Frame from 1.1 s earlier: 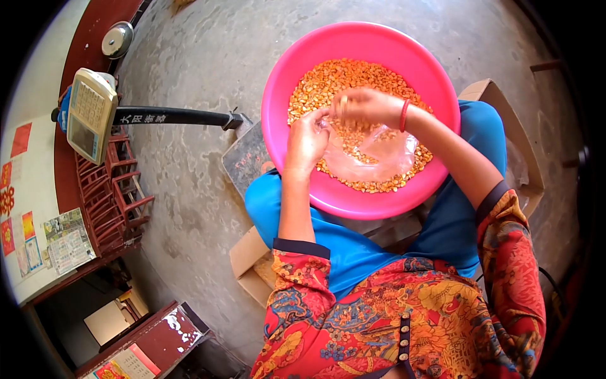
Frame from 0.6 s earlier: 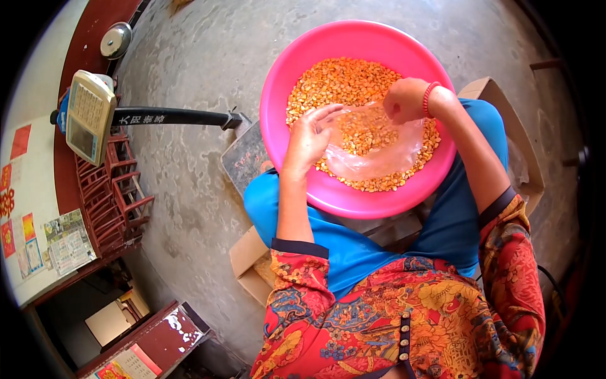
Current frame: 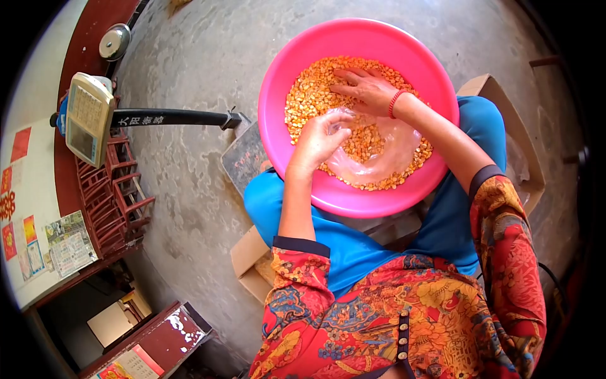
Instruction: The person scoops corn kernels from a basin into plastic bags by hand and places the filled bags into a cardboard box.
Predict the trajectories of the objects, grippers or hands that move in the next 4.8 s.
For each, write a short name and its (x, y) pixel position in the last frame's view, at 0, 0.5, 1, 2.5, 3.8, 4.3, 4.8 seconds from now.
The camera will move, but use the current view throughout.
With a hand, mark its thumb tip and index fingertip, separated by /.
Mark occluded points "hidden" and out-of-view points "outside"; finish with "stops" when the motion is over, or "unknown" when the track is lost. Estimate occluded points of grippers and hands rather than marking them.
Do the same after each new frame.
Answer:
left hand: (348, 131)/(351, 120) (335, 127)/(333, 110) (333, 131)/(335, 111) (333, 130)/(335, 112) (339, 130)/(344, 116) (341, 132)/(339, 114) (341, 135)/(344, 122)
right hand: (356, 99)/(336, 87) (345, 66)/(345, 74) (358, 89)/(350, 88) (389, 121)/(388, 118) (353, 70)/(353, 77) (378, 111)/(377, 111) (362, 100)/(348, 82)

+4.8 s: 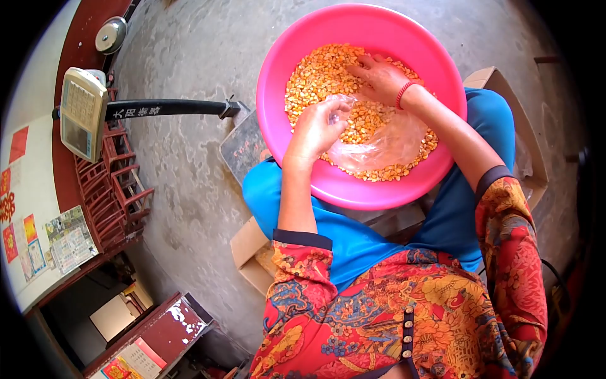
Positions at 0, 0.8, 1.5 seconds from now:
right hand: (365, 88)/(351, 69) (341, 101)/(344, 107) (374, 90)/(365, 78)

